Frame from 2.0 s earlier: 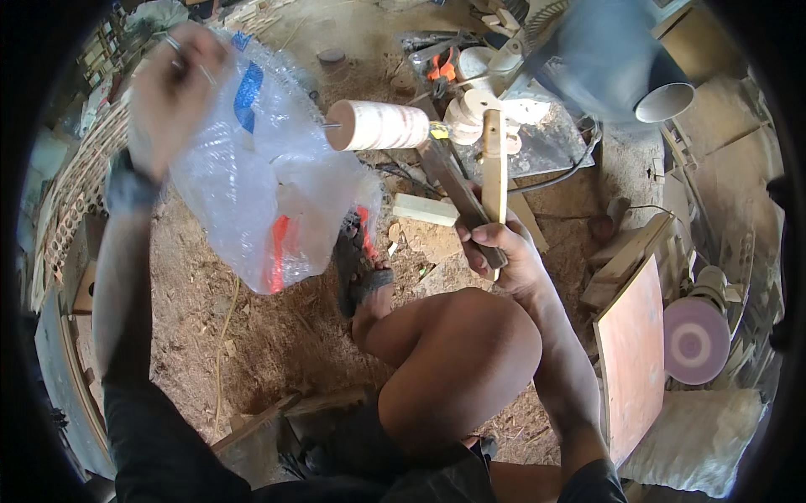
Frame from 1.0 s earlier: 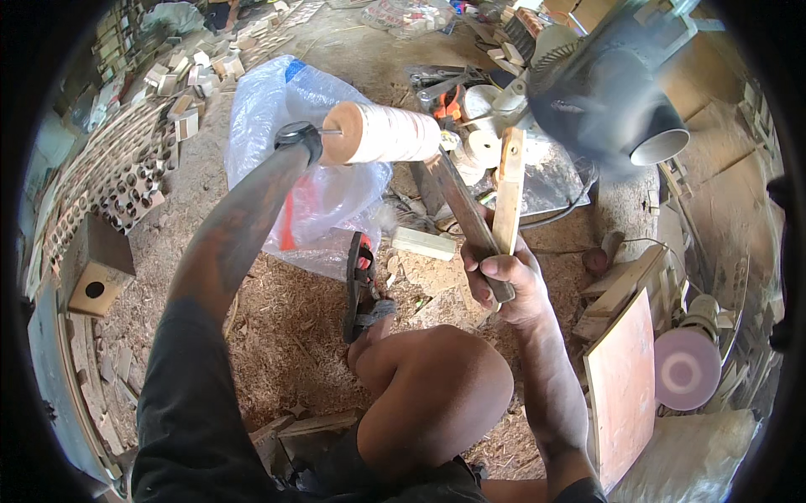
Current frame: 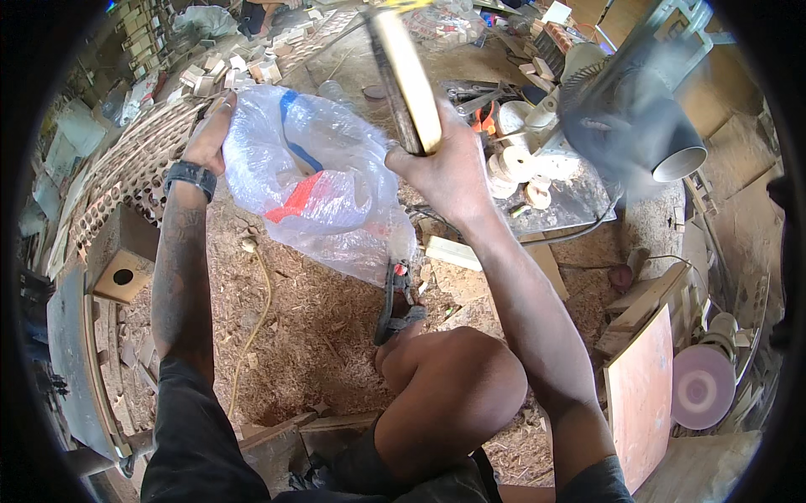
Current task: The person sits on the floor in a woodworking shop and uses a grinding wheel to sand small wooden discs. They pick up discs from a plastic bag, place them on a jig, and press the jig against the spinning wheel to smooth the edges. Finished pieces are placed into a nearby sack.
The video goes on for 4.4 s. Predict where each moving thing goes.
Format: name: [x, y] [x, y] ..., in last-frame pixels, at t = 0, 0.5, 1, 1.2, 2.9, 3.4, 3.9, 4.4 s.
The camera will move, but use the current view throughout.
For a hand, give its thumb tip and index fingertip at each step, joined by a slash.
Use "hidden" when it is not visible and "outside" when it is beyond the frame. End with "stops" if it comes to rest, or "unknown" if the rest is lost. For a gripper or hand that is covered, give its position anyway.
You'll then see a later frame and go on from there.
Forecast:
dark wooden jig with screwdriver spindle: [395, 91] [394, 121] [381, 147] [392, 156] hidden hidden hidden [295, 136]
pale wooden stick: [412, 82] [410, 119] [398, 141] [408, 152] hidden hidden hidden [323, 160]
clear plastic bag with blue and red stripes: [315, 176] [301, 198] [303, 216] [301, 211] [330, 220] stops
thick stack of rough wooden discs: hidden hidden hidden hidden [470, 404] [424, 360] [417, 360] [435, 350]
left hand: [241, 98]/[267, 105] [213, 202]/[203, 200] [305, 199]/[317, 179] [289, 200]/[303, 185] unknown
right hand: [399, 152]/[408, 116] [377, 154]/[380, 156] [371, 175]/[374, 174] [386, 188]/[391, 191] [463, 296]/[461, 286] [435, 368]/[437, 364] [403, 367]/[409, 358] [432, 351]/[434, 346]

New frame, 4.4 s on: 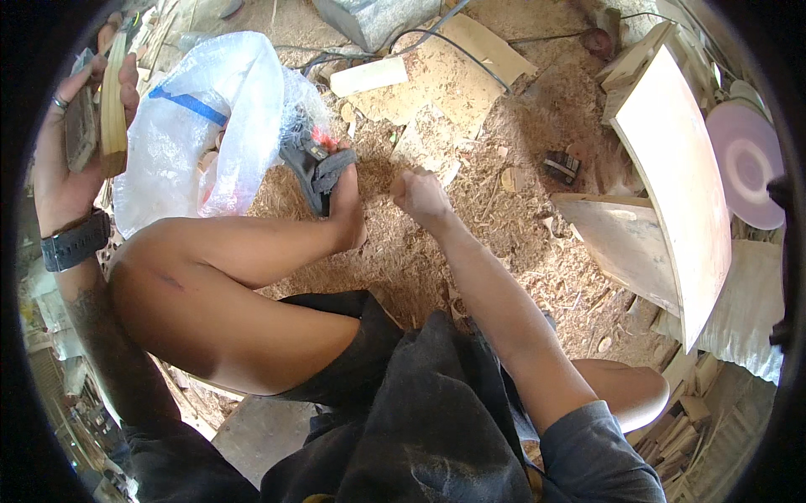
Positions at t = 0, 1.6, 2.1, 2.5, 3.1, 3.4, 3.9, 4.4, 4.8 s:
dark wooden jig with screwdriver spindle: [82, 119] [344, 240] [356, 233] [374, 233] [377, 236] [381, 232] stops
pale wooden stick: [115, 107] [364, 232] [373, 213] [389, 215] [396, 218] [396, 211] [401, 216] [403, 214] [397, 221]
thick stack of rough wooden discs: [403, 189] [561, 138] [562, 145] [497, 170] [533, 165] [494, 168] [492, 169] [538, 163] [490, 171]
left hand: [82, 87]/[112, 67] [373, 280]/[367, 248] [387, 272]/[382, 243] [403, 267]/[400, 240] [408, 267]/[404, 238] [410, 253]/[405, 228] stops
right hand: [399, 191]/[401, 185] [547, 130]/[549, 134] [558, 133]/[576, 140] [492, 188]/[498, 169] [521, 174]/[541, 162] [482, 184]/[504, 163] [492, 169]/[504, 157] [523, 167]/[541, 157] [480, 187]/[495, 167]

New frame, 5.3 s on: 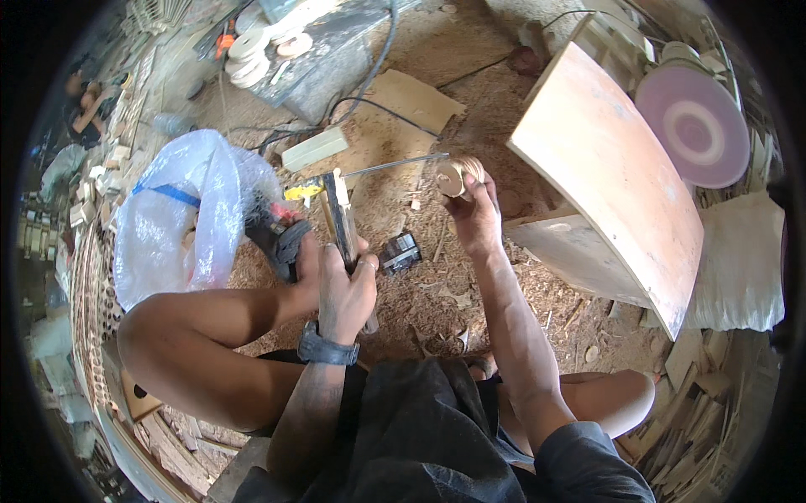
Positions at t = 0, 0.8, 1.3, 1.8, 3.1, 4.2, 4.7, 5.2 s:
dark wooden jig with screwdriver spindle: [343, 235] [343, 235] [345, 232] [338, 231] [336, 229] [335, 230] [362, 238] [309, 246]
pale wooden stick: [330, 229] [331, 235] [331, 232] [318, 232] [318, 231] [316, 228] [346, 234] [336, 257]
thick stack of rough wooden discs: [460, 176] [461, 160] [452, 163] [448, 165] [442, 162] [451, 162] [389, 191] [282, 188]
left hand: [368, 260]/[361, 247] [370, 260]/[357, 254] [371, 259]/[356, 253] [362, 264]/[344, 254] [358, 263]/[341, 254] [360, 263]/[337, 245] [382, 276]/[359, 258] [330, 244]/[324, 232]
right hand: [467, 178]/[469, 171] [459, 168]/[479, 146] [470, 168]/[464, 152] [444, 170]/[459, 152] [445, 162]/[453, 143] [458, 159]/[454, 152] [388, 195]/[402, 179] [332, 43]/[348, 48]

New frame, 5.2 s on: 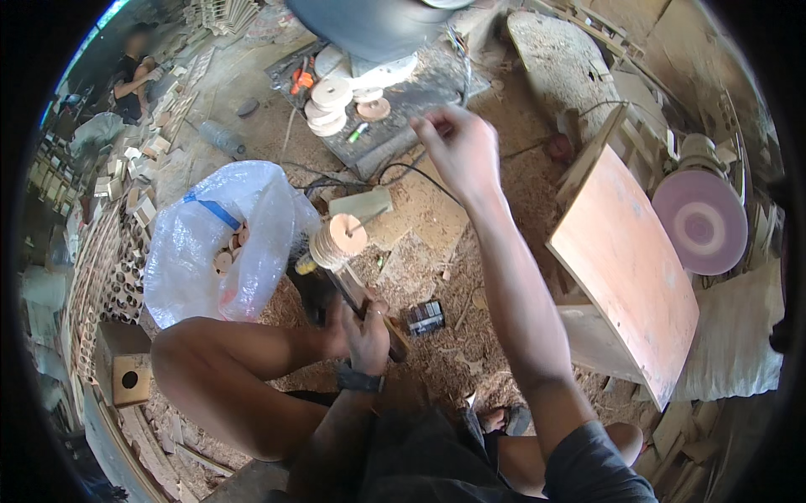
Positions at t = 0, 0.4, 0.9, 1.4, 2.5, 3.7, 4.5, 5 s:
dark wooden jig with screwdriver spindle: [354, 299] [358, 301] [370, 299] [364, 298] [407, 290] [521, 295] [537, 315] [600, 277]
pale wooden stick: [378, 314] [389, 326] [402, 334] [399, 329] [425, 306] hidden hidden [604, 287]
thick stack of rough wooden discs: [338, 241] [338, 249] [355, 246] [348, 244] [407, 220] [564, 263] [580, 278] [632, 201]
small stack of rough wooden discs: [374, 108] [373, 96] [387, 114] [395, 109] [630, 235] [655, 318] [638, 314] hidden
white woven sack of discs: [730, 333] [730, 333] [730, 333] [730, 333] [730, 333] [730, 333] [730, 333] [748, 362]
left hand: [375, 302]/[369, 290] [383, 304]/[374, 296] [395, 305]/[387, 297] [391, 302]/[383, 294] [432, 305]/[426, 290] [523, 335]/[516, 318] [538, 349]/[537, 319] [615, 289]/[601, 268]
right hand: [419, 124]/[429, 130] [364, 118]/[384, 93] [426, 91]/[436, 73] [396, 91]/[415, 89] [637, 240]/[637, 240] [648, 328]/[670, 324] [623, 340]/[654, 326] unknown

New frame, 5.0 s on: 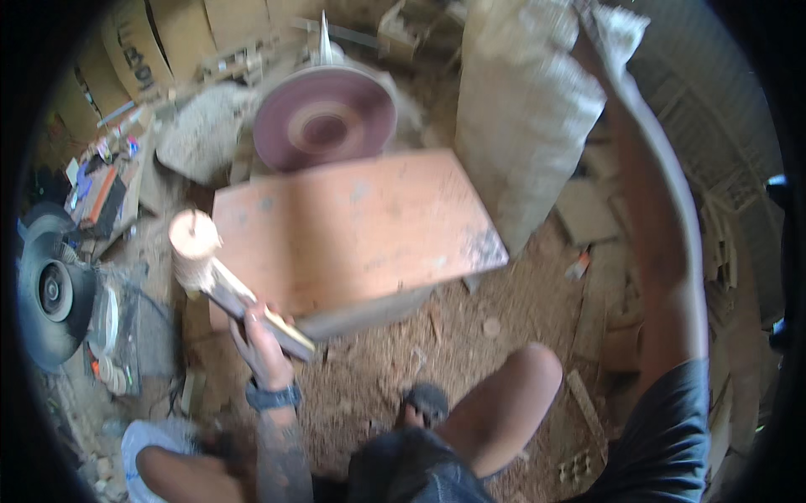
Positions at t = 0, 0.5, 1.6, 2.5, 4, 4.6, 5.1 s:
dark wooden jig with screwdriver spindle: [242, 309] [244, 353] [237, 404] [251, 356] [300, 327] [300, 289] [300, 327]
pale wooden stick: [257, 307] [260, 344] [247, 389] [278, 363] [337, 341] [328, 302] [322, 344]
thick stack of rough wooden discs: [195, 251] [192, 271] [176, 330] [222, 287] [273, 254] [278, 210] [298, 258]
white woven sack of discs: [535, 107] hidden hidden [524, 112] [532, 119] [533, 109] [525, 120]
left hand: [253, 304]/[249, 296] [250, 333]/[248, 322] [237, 386]/[234, 370] [276, 356]/[265, 332] [334, 338]/[324, 317] [325, 299]/[317, 276] [322, 342]/[318, 325]
right hand: [546, 43]/[562, 18] [472, 214]/[478, 179] [619, 272]/[625, 264] [554, 78]/[561, 90] [577, 152]/[583, 138] [512, 99]/[512, 98] [565, 78]/[564, 75]

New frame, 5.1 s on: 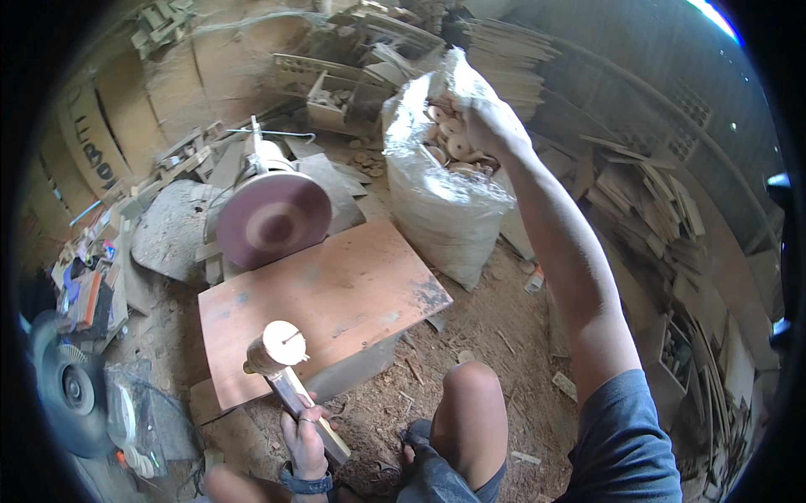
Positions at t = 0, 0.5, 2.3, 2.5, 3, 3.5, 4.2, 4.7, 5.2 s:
dark wooden jig with screwdriver spindle: [292, 402] [286, 398] [318, 360] [320, 361] [314, 354] [304, 365] [268, 352] [289, 292] [306, 270]
pale wooden stick: [314, 412] [307, 410] [325, 359] [328, 359] [336, 372] [322, 322] [322, 296] [329, 238] [347, 223]
thick stack of rough wooden discs: [277, 348] [269, 347] [323, 301] [324, 302] [303, 289] [266, 288] [270, 296] [291, 245] [312, 232]
single rough wooden disc: hidden hidden [370, 273] [366, 274] [326, 262] [265, 263] [298, 275] hidden hidden
left hand: [313, 411]/[307, 398] [304, 406]/[300, 395] [343, 376]/[325, 372] [344, 379]/[332, 373] [334, 363]/[330, 354] [309, 362]/[313, 353] [289, 363]/[286, 364] [306, 286]/[302, 294] [322, 267]/[320, 280]
right hand: [468, 125]/[468, 122] [473, 111]/[469, 104] [382, 282]/[368, 253] [371, 291]/[365, 251] [363, 344]/[392, 272] [329, 348]/[332, 321] [332, 325]/[333, 292] [336, 255]/[342, 251] [353, 248]/[361, 244]

